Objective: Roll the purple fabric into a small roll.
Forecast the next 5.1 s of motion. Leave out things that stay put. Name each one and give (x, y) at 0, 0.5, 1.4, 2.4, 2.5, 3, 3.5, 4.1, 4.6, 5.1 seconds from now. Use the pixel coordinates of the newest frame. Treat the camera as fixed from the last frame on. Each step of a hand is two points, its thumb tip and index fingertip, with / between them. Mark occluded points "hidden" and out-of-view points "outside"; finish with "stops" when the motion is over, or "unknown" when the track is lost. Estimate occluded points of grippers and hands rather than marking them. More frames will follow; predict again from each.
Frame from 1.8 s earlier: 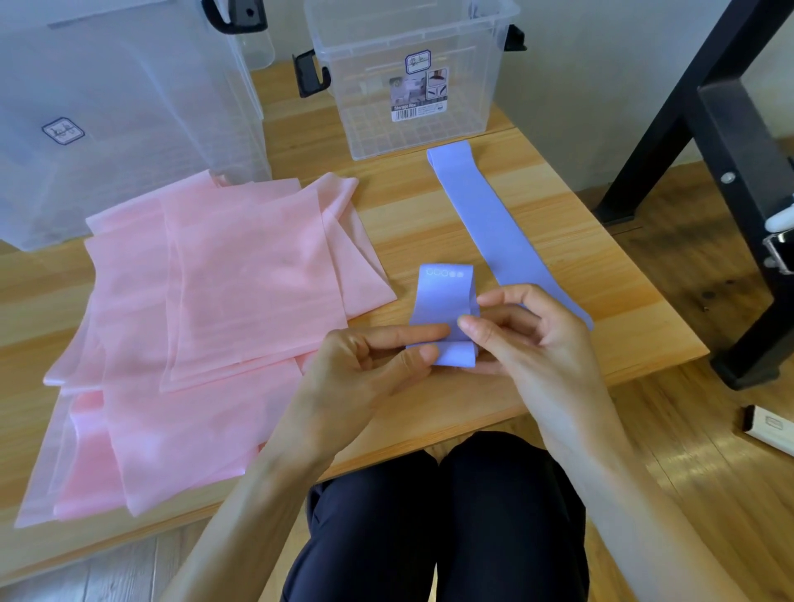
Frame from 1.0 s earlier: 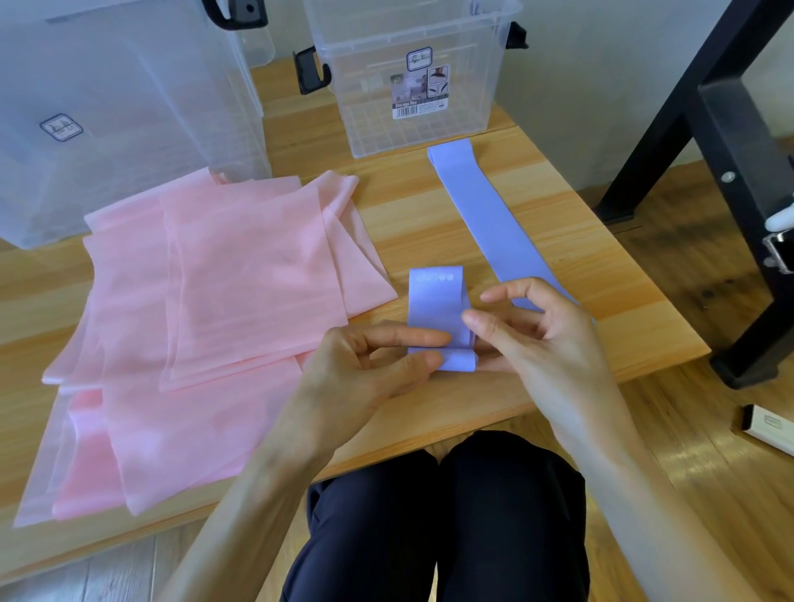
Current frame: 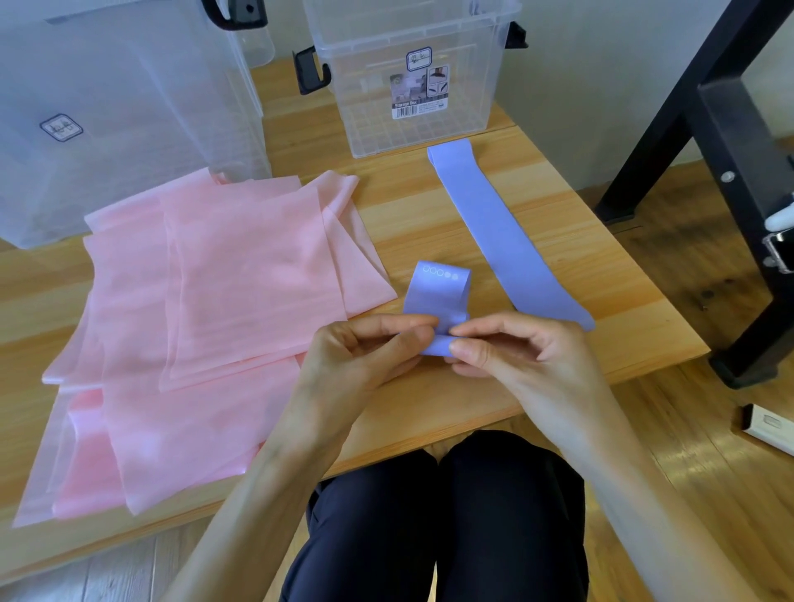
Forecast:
purple fabric band: (437, 310) (439, 311) (435, 324) (435, 322) (437, 329) (434, 316) (433, 316) (438, 313) (433, 323) (432, 329)
left hand: (431, 333)/(443, 324) (427, 321)/(434, 308) (425, 328)/(435, 307) (424, 329)/(433, 314) (422, 327)/(436, 323) (414, 323)/(428, 309) (415, 331)/(430, 302) (418, 329)/(434, 307) (412, 324)/(423, 326) (414, 328)/(428, 320)
right hand: (452, 345)/(450, 334) (448, 331)/(468, 307) (444, 341)/(467, 314) (443, 341)/(446, 327) (443, 339)/(444, 335) (448, 328)/(447, 332) (450, 322)/(456, 312) (461, 311)/(461, 321) (467, 314)/(456, 315) (450, 324)/(467, 320)

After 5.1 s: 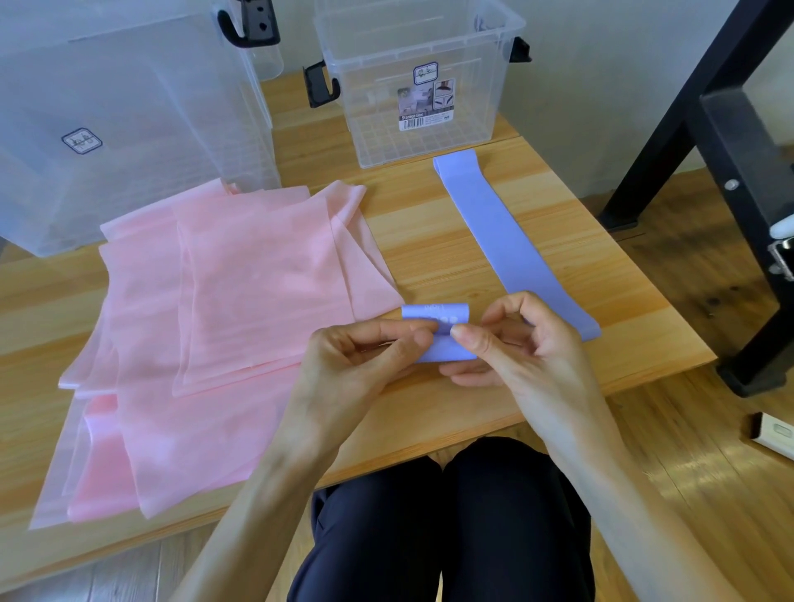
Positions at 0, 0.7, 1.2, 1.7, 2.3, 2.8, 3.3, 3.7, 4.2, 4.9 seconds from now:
purple fabric band: (440, 335) (432, 324) (441, 340) (435, 323) (432, 230) (411, 179) (396, 171) (390, 164) stops
left hand: (423, 334)/(436, 326) (412, 325)/(432, 309) (420, 328)/(437, 313) (423, 323)/(424, 292) (428, 234)/(435, 237) (409, 192)/(405, 175) (381, 181)/(379, 167) (378, 173)/(369, 162) (374, 169)/(364, 159) (365, 169)/(355, 155)
right hand: (458, 330)/(475, 327) (451, 339)/(469, 337) (451, 340)/(451, 327) (451, 327)/(450, 321) (441, 235)/(439, 237) (425, 177)/(422, 164) (406, 163)/(410, 157) (405, 160)/(408, 154) (412, 160)/(410, 152) (425, 157)/(421, 149)

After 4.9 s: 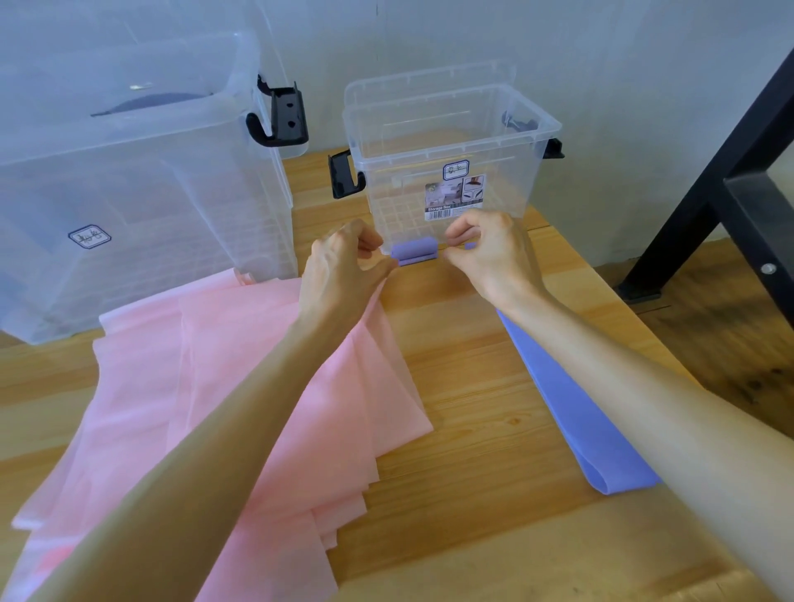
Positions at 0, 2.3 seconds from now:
purple fabric band: (553, 366) (568, 430)
left hand: (387, 260)/(378, 246) (530, 557)/(521, 555)
right hand: (452, 249)/(447, 241) (598, 573)/(588, 571)

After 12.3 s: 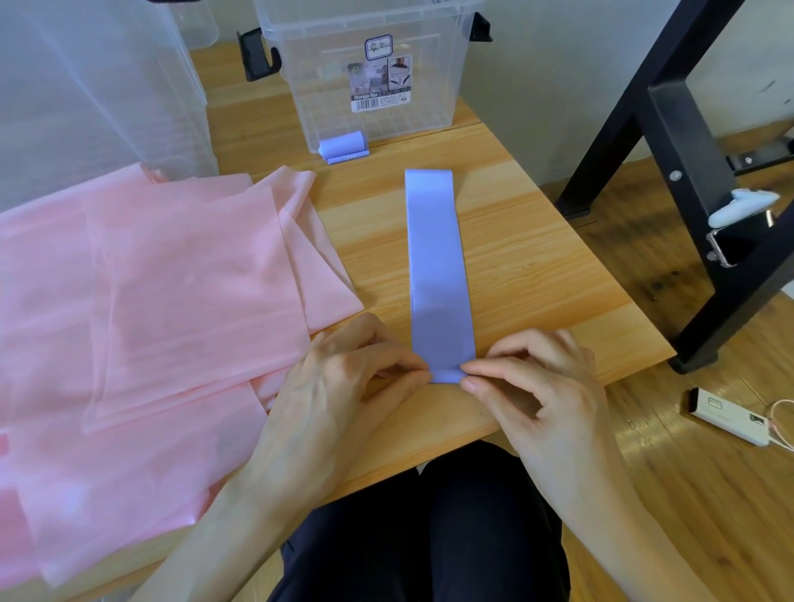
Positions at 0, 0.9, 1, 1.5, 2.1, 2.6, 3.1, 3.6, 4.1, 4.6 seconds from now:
purple fabric band: (438, 277) (440, 265) (439, 264) (446, 265) (440, 282) (443, 294) (438, 308) (437, 312) (432, 322) (428, 321)
left hand: (431, 355)/(429, 348) (426, 355)/(424, 344) (419, 348)/(422, 342) (417, 346)/(422, 335) (428, 347)/(437, 332) (436, 342)/(449, 340) (438, 364)/(444, 350) (430, 364)/(442, 353) (434, 373)/(439, 354) (426, 362)/(433, 345)
right hand: (466, 370)/(460, 364) (467, 343)/(462, 344) (466, 346)/(464, 339) (471, 338)/(464, 341) (475, 366)/(472, 365) (482, 355)/(477, 356) (475, 364)/(474, 361) (472, 378)/(470, 360) (474, 377)/(469, 363) (467, 380)/(468, 336)

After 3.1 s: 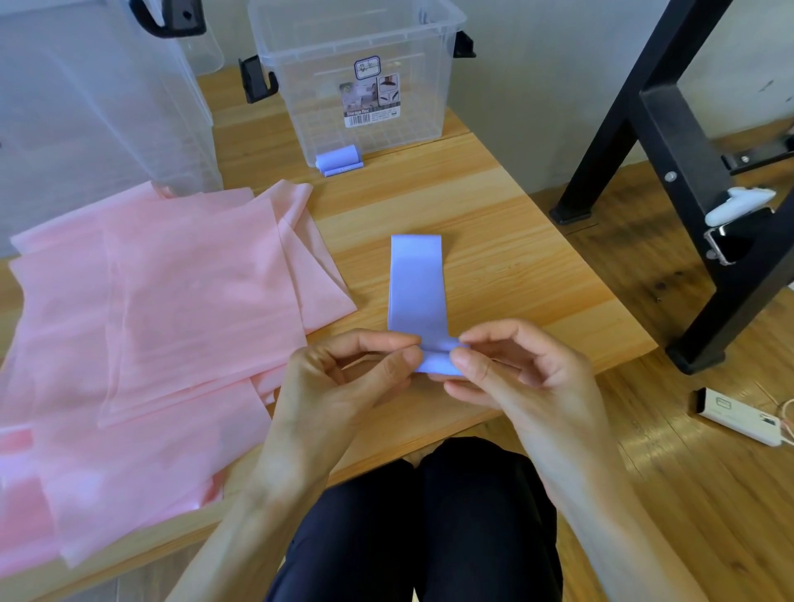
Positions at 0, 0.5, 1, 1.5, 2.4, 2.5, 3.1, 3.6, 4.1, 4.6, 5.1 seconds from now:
purple fabric band: (419, 304) (418, 307) (413, 317) (410, 316) (410, 328) (411, 329) (404, 334) (402, 345) stops
left hand: (418, 355)/(425, 342) (411, 355)/(423, 346) (414, 363)/(421, 346) (407, 353)/(414, 338) (394, 348)/(414, 331) (390, 347)/(410, 329) (391, 363)/(405, 344) (390, 366)/(404, 346) (384, 357)/(396, 341) (377, 349)/(388, 331) (379, 354)/(392, 333)
right hand: (456, 355)/(455, 353) (451, 368)/(451, 352) (453, 367)/(450, 355) (448, 371)/(449, 330) (447, 380)/(453, 352) (443, 383)/(443, 350) (428, 387)/(425, 369) (430, 378)/(427, 373) (417, 370)/(425, 361) (408, 369)/(420, 358) (415, 358)/(420, 346)

